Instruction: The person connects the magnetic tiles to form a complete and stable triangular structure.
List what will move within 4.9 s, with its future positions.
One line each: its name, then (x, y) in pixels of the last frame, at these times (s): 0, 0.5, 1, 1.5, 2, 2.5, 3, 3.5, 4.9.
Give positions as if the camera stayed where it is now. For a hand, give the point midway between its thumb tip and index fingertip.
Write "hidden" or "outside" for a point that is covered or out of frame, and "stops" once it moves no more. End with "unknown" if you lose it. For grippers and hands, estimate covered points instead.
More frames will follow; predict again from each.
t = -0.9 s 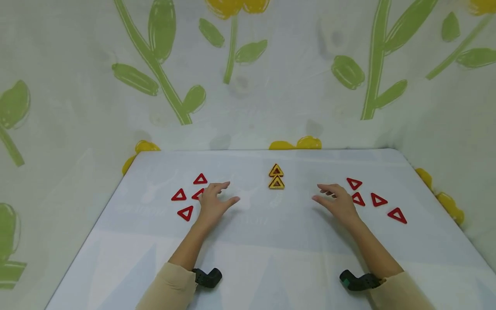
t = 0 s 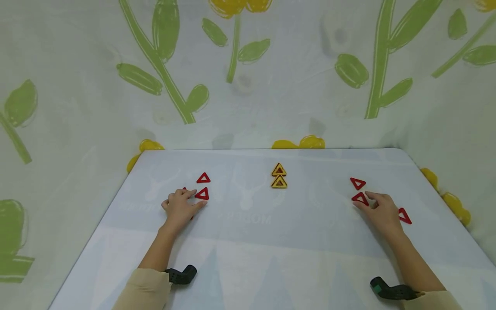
red triangular magnetic tile: (203, 195) (207, 196) (217, 199) (222, 201) (232, 204) (240, 207) (247, 211) (255, 213) (271, 217)
red triangular magnetic tile: (360, 199) (356, 200) (352, 202) (346, 205) (338, 209) (328, 213) (319, 216) (308, 216) (285, 217)
left hand: (197, 196) (203, 197) (214, 201) (223, 202) (232, 206) (241, 209) (248, 214) (256, 215) (272, 219)
right hand: (359, 198) (357, 201) (353, 204) (348, 206) (339, 210) (329, 215) (319, 216) (309, 216) (284, 217)

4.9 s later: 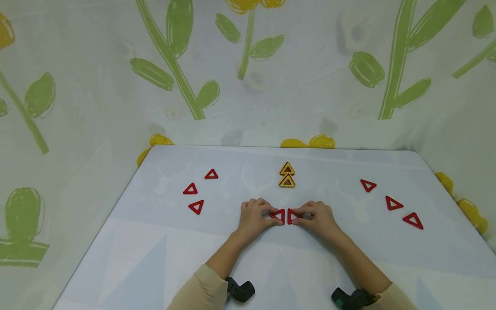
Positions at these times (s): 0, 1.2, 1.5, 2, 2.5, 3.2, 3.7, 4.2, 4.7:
red triangular magnetic tile: (368, 185) (368, 185) (368, 185) (368, 185) (368, 185) (368, 185) (368, 185) (365, 186) (358, 189)
right hand: (292, 217) (292, 217) (302, 213) (330, 204) (360, 195) (372, 189) (370, 187) (369, 189) (362, 191)

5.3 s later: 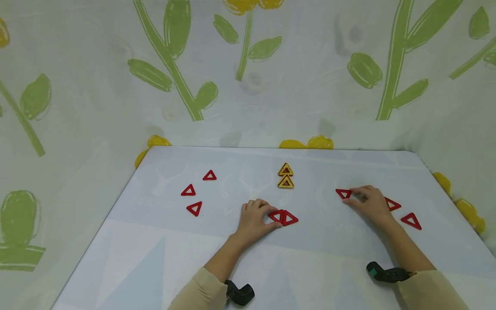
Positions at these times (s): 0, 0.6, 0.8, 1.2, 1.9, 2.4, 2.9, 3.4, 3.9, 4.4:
red triangular magnetic tile: (343, 194) (327, 193) (327, 193) (327, 192) (321, 196) (314, 202) (308, 207) (305, 210) (301, 211) (296, 211)
right hand: (348, 197) (340, 196) (334, 193) (327, 194) (321, 198) (314, 204) (308, 209) (305, 213) (300, 214) (295, 213)

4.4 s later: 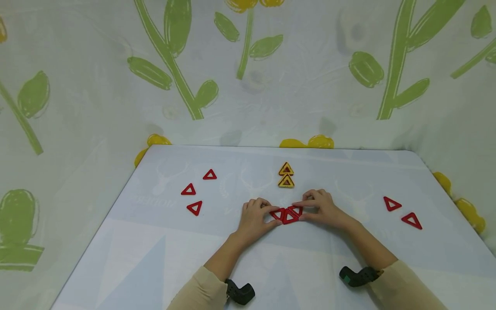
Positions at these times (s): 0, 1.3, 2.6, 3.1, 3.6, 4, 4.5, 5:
red triangular magnetic tile: (297, 210) (295, 210) (288, 204) stops
right hand: (295, 213) (301, 212) (351, 206) (376, 209) (394, 210) (407, 215) (415, 217) (413, 218)

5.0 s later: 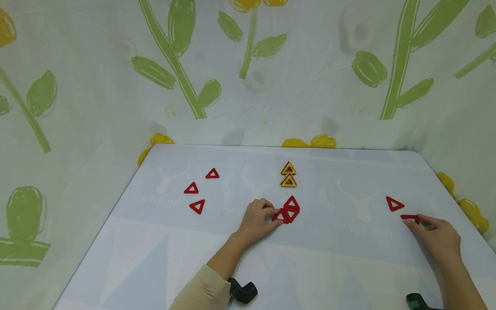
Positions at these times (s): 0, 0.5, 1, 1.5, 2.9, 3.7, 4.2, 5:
red triangular magnetic tile: (411, 218) (401, 220) (392, 222) (383, 224) (356, 225) (339, 227) (328, 226) (311, 224)
right hand: (416, 218) (407, 218) (396, 223) (384, 225) (356, 225) (339, 227) (326, 225) (309, 223)

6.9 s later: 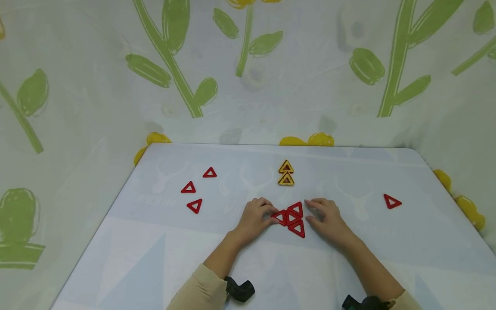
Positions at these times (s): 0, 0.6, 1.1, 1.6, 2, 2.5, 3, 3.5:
right hand: (305, 211) (301, 213) (301, 213) (302, 209) (298, 212) (296, 215) (294, 217) (291, 223)

